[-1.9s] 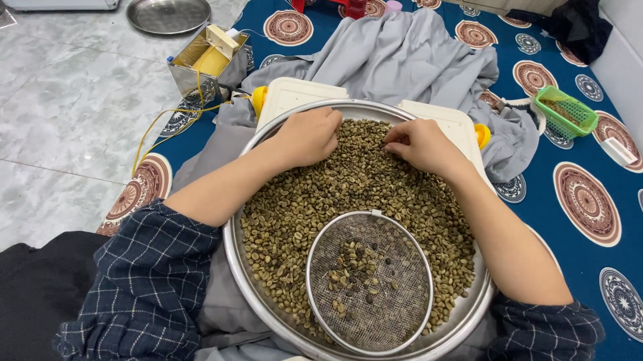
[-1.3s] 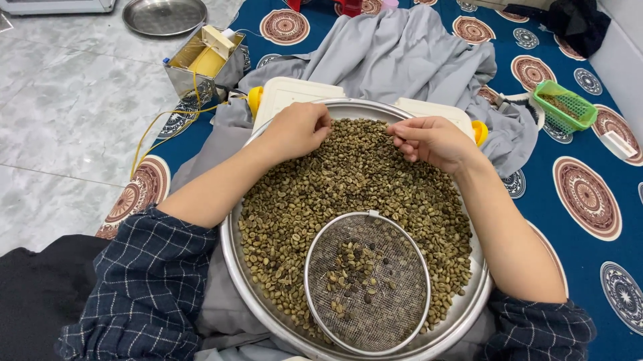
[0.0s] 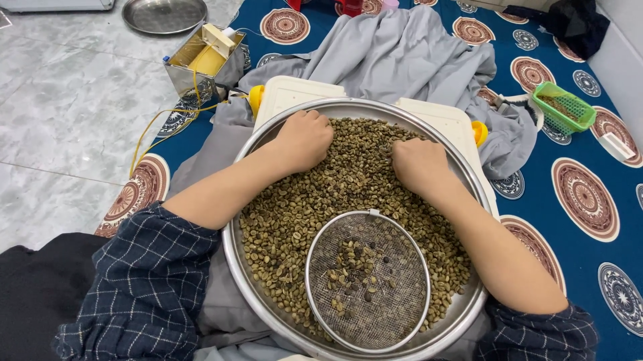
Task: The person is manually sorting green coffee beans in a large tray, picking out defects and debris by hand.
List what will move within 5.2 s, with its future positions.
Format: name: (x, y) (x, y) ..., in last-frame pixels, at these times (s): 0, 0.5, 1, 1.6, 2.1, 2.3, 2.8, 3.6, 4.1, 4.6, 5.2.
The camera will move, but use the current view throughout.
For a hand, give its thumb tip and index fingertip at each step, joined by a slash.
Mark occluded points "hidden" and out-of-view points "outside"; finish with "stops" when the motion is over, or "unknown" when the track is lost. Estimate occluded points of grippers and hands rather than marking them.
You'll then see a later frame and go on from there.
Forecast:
small handful of defective coffee beans: hidden hidden hidden hidden (418, 140) (416, 141) (410, 143) (400, 146) hidden hidden hidden
left hand: (321, 141)/(319, 134) (322, 132)/(318, 128) (327, 129)/(326, 131) (320, 140)/(317, 141) (320, 134)/(320, 132) (330, 129)/(326, 133) (329, 119)/(336, 128) (327, 144)/(327, 144) (323, 140)/(320, 140) (330, 130)/(326, 136) (327, 143)/(326, 137)
right hand: (401, 156)/(406, 156) (409, 123)/(399, 129) (410, 136)/(398, 143) (394, 153)/(397, 157) (416, 127)/(405, 126) (396, 152)/(396, 150) (383, 151)/(384, 151) (401, 130)/(388, 134) (389, 149)/(391, 141) (387, 146)/(389, 147) (388, 148)/(385, 140)

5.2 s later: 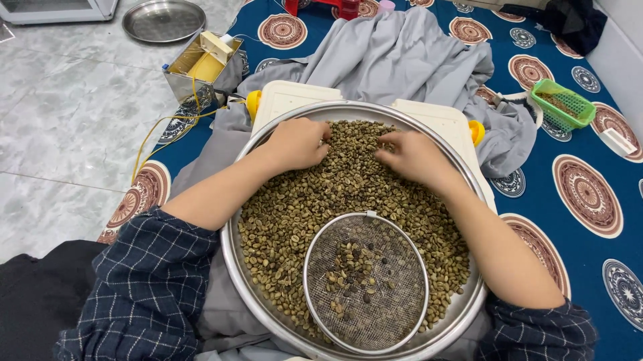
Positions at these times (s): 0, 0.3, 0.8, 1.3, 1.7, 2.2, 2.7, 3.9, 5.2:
left hand: (323, 146)/(323, 140) (326, 146)/(328, 143) (327, 126)/(326, 129) (327, 144)/(325, 142) (326, 146)/(325, 141) (325, 141)/(321, 136) (318, 122)/(326, 136) (332, 137)/(324, 144) (332, 150)/(335, 143)
right hand: (384, 150)/(382, 142) (377, 153)/(376, 153) (392, 139)/(392, 142) (378, 153)/(373, 143) (375, 153)/(376, 151) (402, 136)/(392, 136) (376, 154)/(371, 150) (376, 157)/(373, 147) (390, 140)/(389, 143)

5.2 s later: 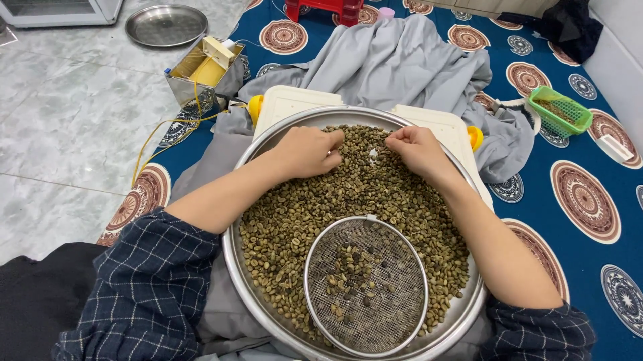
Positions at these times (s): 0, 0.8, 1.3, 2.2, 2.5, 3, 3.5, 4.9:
left hand: (333, 152)/(336, 145) (336, 167)/(337, 166) (341, 157)/(334, 154) (338, 165)/(340, 161) (338, 166)/(338, 162) (341, 145)/(342, 155) (319, 148)/(313, 149) (329, 156)/(330, 155)
right hand: (390, 142)/(389, 146) (370, 175)/(365, 173) (374, 147)/(376, 159) (366, 168)/(364, 165) (365, 167)/(369, 168) (406, 121)/(411, 132) (366, 172)/(363, 163) (378, 168)/(378, 165)

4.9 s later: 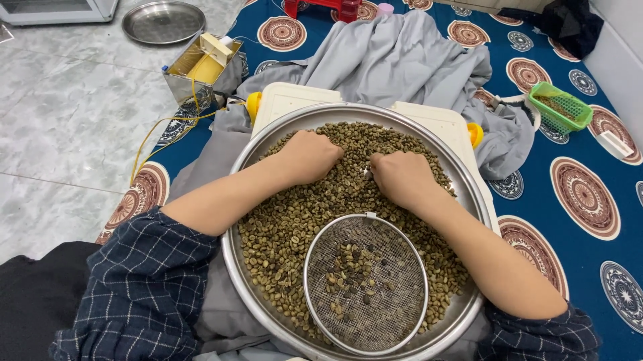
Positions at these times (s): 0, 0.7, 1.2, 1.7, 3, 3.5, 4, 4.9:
left hand: (330, 155)/(331, 153) (335, 152)/(333, 151) (332, 122)/(329, 132) (339, 136)/(330, 155) (335, 156)/(333, 151) (340, 135)/(334, 138) (337, 154)/(335, 154) (340, 138)/(337, 141)
right hand: (378, 167)/(379, 164) (381, 159)/(386, 160) (419, 111)/(412, 125) (371, 160)/(368, 156) (368, 167)/(362, 161) (393, 127)/(390, 136) (368, 165)/(370, 155) (394, 126)/(389, 135)

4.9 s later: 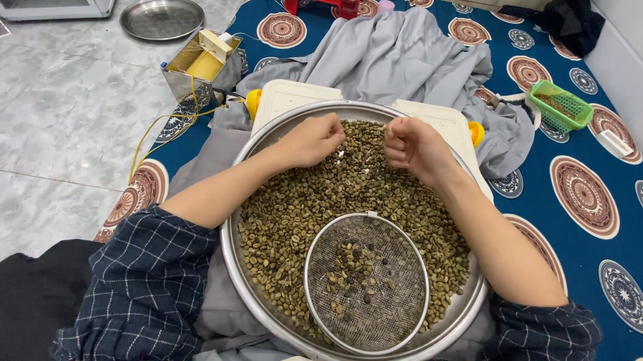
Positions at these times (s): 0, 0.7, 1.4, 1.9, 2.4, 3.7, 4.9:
left hand: (340, 135)/(337, 139) (337, 144)/(328, 161) (337, 151)/(336, 147) (341, 133)/(341, 142) (330, 125)/(322, 133) (340, 159)/(343, 155) (319, 139)/(323, 135)
right hand: (395, 124)/(390, 133) (363, 163)/(356, 155) (373, 155)/(372, 155) (395, 138)/(389, 140) (362, 164)/(358, 151) (357, 165)/(360, 163) (356, 163)/(354, 156)

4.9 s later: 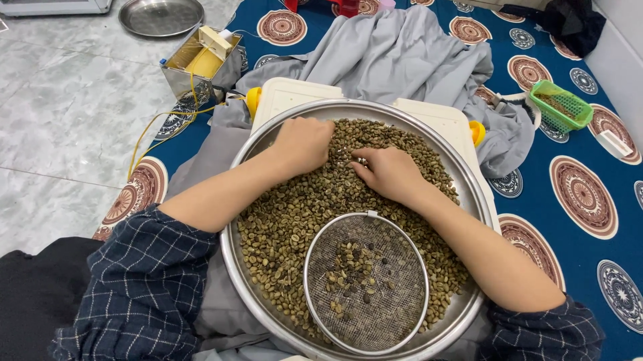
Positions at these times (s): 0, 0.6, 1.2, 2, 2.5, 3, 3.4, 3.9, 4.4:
left hand: (320, 137)/(324, 133) (340, 160)/(342, 158) (345, 162)/(347, 161) (350, 144)/(347, 142) (335, 135)/(335, 145) (339, 159)/(338, 166) (341, 163)/(344, 163) (350, 143)/(352, 148) (340, 151)/(342, 167)
right hand: (357, 162)/(355, 154) (360, 157)/(362, 160) (371, 147)/(364, 155) (368, 158)/(366, 160) (376, 150)/(374, 166) (361, 170)/(361, 169) (372, 148)/(368, 158) (392, 120)/(397, 138) (368, 176)/(365, 181)

